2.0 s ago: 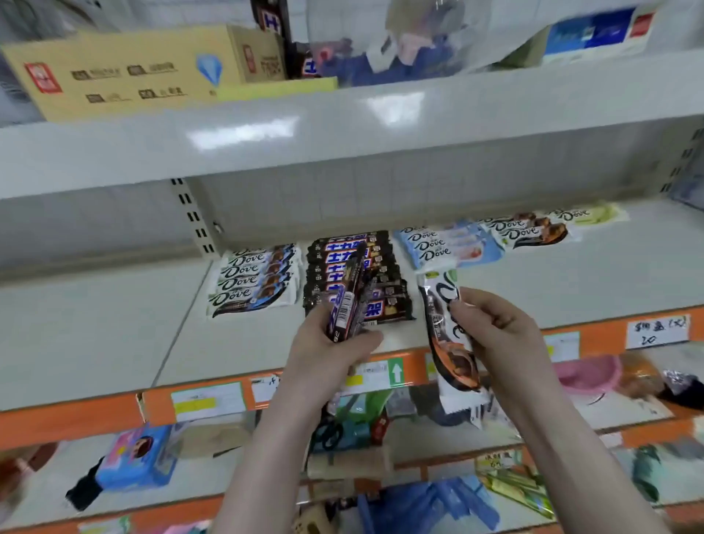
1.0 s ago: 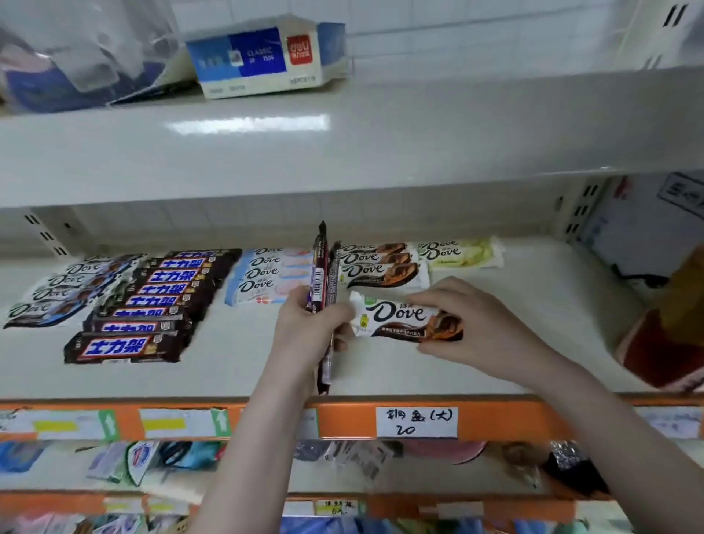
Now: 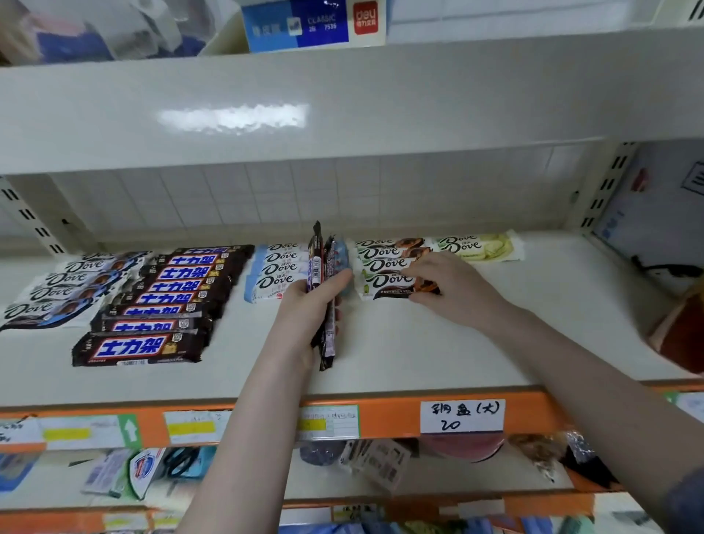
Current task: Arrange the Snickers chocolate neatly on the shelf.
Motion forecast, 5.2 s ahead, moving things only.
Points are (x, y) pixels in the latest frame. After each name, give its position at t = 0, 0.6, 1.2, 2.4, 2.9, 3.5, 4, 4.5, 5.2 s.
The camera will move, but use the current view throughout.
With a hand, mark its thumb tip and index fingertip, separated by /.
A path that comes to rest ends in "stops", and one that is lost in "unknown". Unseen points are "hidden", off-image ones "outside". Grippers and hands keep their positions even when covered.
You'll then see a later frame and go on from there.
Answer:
white and brown Dove bar: (398, 285) (400, 284) hidden (377, 288) stops
brown Snickers bar: (330, 308) (325, 308) (351, 322) outside outside outside (19, 369) outside outside
brown Snickers bar: (316, 270) (314, 276) (344, 287) outside outside (36, 350) (59, 332) (28, 343) (23, 357)
left hand: (351, 269)/(338, 282) (340, 275)/(334, 279) (369, 312)/(361, 294) (31, 352)/(23, 330) (14, 378)/(5, 361) (79, 372)/(56, 359) (96, 352)/(72, 337) (66, 368)/(44, 351) (9, 365)/(11, 353)
right hand: (410, 294)/(400, 271) (410, 290)/(402, 262) (388, 279)/(385, 265) (72, 351)/(48, 320) (95, 379)/(54, 356) (143, 387)/(143, 349) (162, 361)/(160, 328) (134, 340)/(139, 306) (102, 340)/(86, 332)

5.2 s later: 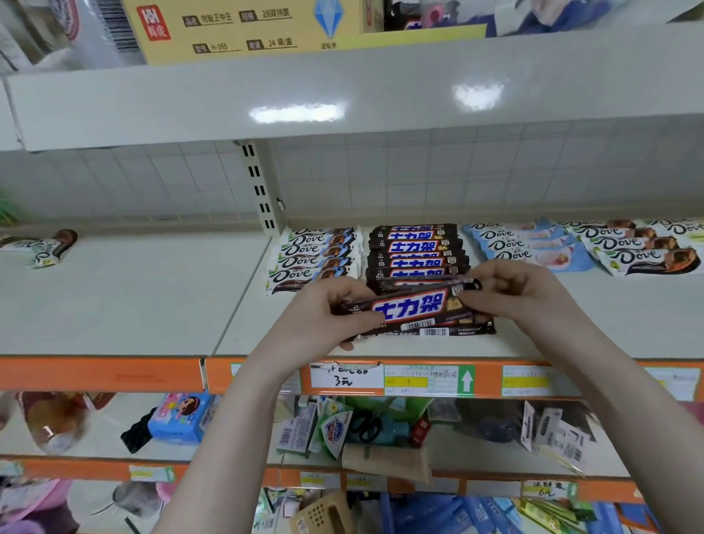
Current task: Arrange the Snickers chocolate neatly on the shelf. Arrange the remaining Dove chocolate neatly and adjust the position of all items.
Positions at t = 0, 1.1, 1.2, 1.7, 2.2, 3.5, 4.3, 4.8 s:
brown Snickers bar: (409, 306) (432, 334) stops
white and brown Dove bar: (54, 248) (54, 248) (54, 248) (54, 248) (54, 248) (70, 274) (333, 300) (454, 293)
white and brown Dove bar: (18, 243) (18, 243) (18, 243) (18, 243) (18, 243) (0, 275) (225, 293) (349, 267)
left hand: (383, 314)/(387, 303) (297, 314)/(268, 291) (253, 319)/(226, 296) outside outside (27, 266)/(9, 268) (253, 293)/(250, 275) (368, 285)/(362, 268)
right hand: (459, 295)/(461, 286) (374, 308)/(379, 284) (325, 310)/(332, 287) (85, 301)/(107, 277) (57, 261)/(83, 251) (62, 283)/(70, 269) (337, 298)/(348, 277) (473, 291)/(481, 277)

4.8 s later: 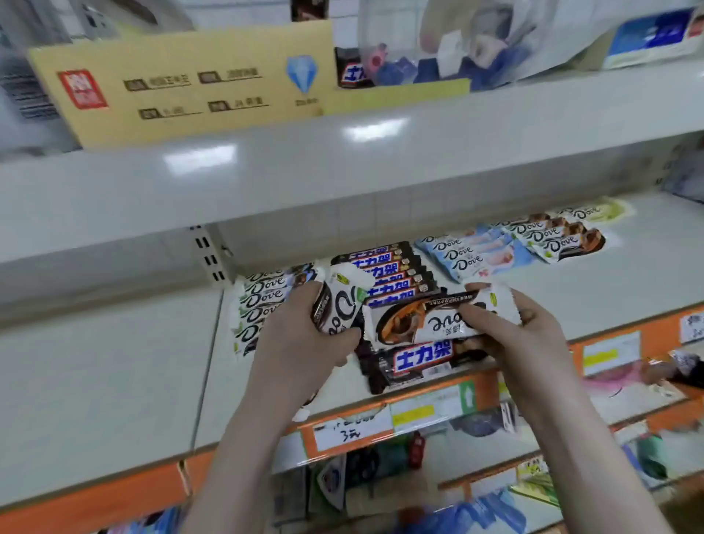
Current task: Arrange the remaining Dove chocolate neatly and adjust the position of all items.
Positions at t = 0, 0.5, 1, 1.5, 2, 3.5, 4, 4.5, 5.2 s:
white and brown Dove bar: (440, 317) (658, 277) (699, 255) (654, 266) (639, 261) (634, 232) stops
white and brown Dove bar: (333, 314) (570, 255) (610, 236) (588, 244) (574, 262) (603, 229) (622, 264) (602, 263) (591, 267)
left hand: (356, 327)/(346, 312) (593, 266)/(583, 255) (637, 231)/(622, 225) (603, 248)/(608, 232) (589, 270)/(587, 256) (595, 212)/(599, 206) (599, 269)/(587, 257) (600, 266)/(573, 242) (585, 262)/(554, 234)
right hand: (459, 312)/(464, 297) (676, 244)/(659, 248) (650, 231)/(663, 217) (668, 279)/(638, 247) (661, 251)/(657, 232) (625, 242)/(624, 234) (645, 246)/(645, 240) (626, 251)/(618, 235) (611, 244)/(590, 223)

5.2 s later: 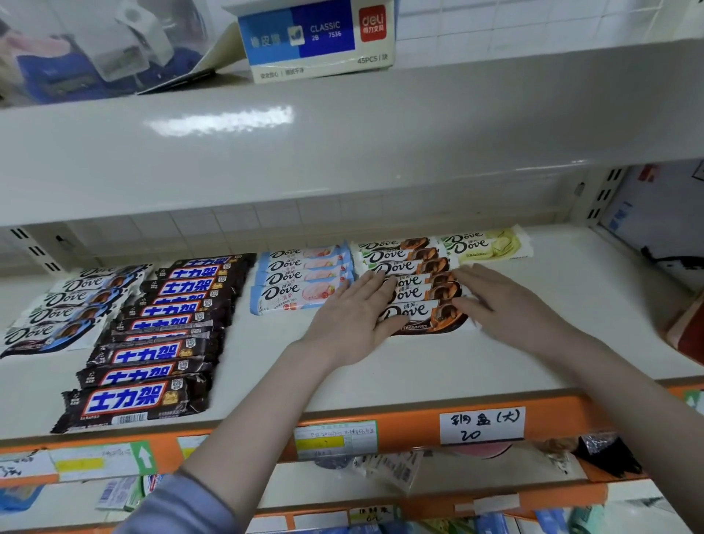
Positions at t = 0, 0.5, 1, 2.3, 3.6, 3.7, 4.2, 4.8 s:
left hand: (404, 313)/(395, 270) (412, 297)/(392, 258) (408, 302)/(383, 252) (364, 252)/(364, 249) (367, 268)/(363, 267) (367, 270)/(365, 267) (367, 260)/(360, 262) (374, 268)/(362, 266)
right hand: (450, 295)/(446, 263) (429, 281)/(431, 272) (428, 268)/(427, 260) (433, 246)/(432, 248) (439, 263)/(446, 267) (440, 264)/(445, 266) (448, 257)/(451, 252) (443, 261)/(454, 261)

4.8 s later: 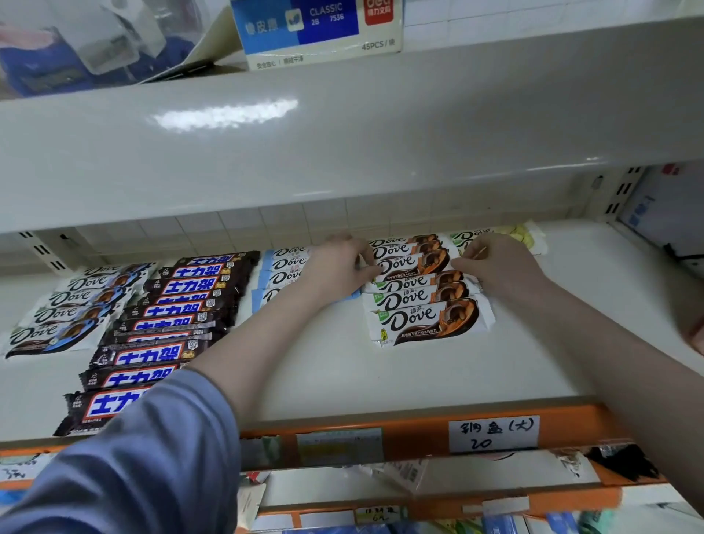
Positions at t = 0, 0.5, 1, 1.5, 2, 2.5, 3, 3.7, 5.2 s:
white and brown Dove bar: (419, 283) (419, 283) (420, 283) (425, 273) (416, 263) stops
white and brown Dove bar: (424, 297) (424, 297) (424, 296) (429, 288) (420, 275) (422, 281) stops
white and brown Dove bar: (429, 323) (428, 322) (429, 322) (429, 314) (424, 300) stops
left hand: (379, 266)/(367, 264) (398, 320)/(378, 282) (402, 329)/(376, 293) (405, 317)/(391, 270) (402, 281)/(393, 251) (410, 311)/(414, 271) (411, 311)/(410, 265) (412, 313)/(408, 263) (281, 302)/(292, 265)
right hand: (451, 259)/(463, 259) (448, 300)/(449, 261) (451, 322)/(444, 261) (452, 311)/(448, 247) (448, 289)/(447, 248) (440, 301)/(446, 260) (428, 298)/(432, 243) (427, 282)/(428, 250) (319, 292)/(325, 274)

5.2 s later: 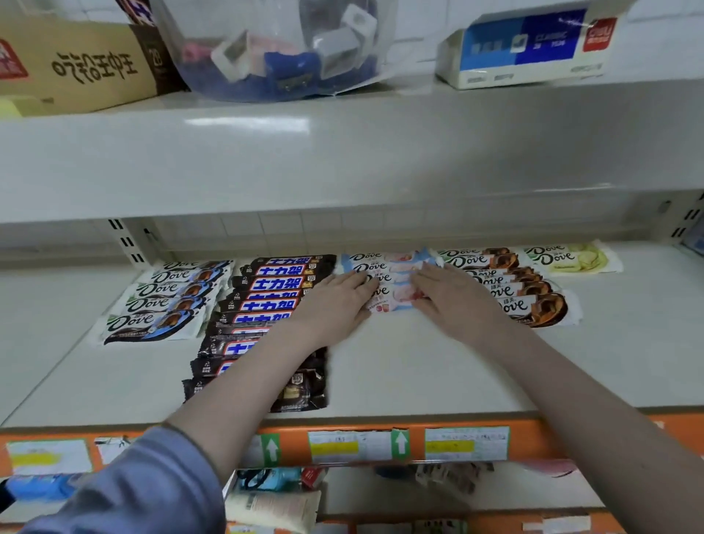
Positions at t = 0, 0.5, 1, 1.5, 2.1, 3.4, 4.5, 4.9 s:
left hand: (371, 304)/(378, 269) (370, 305)/(374, 268) (253, 348)/(249, 302) (237, 373)/(244, 312) (246, 369)/(247, 313) (273, 317)/(262, 281) (181, 327)/(177, 290) (131, 331)/(144, 293)
right hand: (410, 296)/(410, 279) (407, 298)/(411, 274) (314, 336)/(322, 296) (273, 377)/(293, 315) (266, 380)/(292, 314) (270, 323)/(293, 282) (233, 330)/(258, 287) (162, 332)/(182, 302)

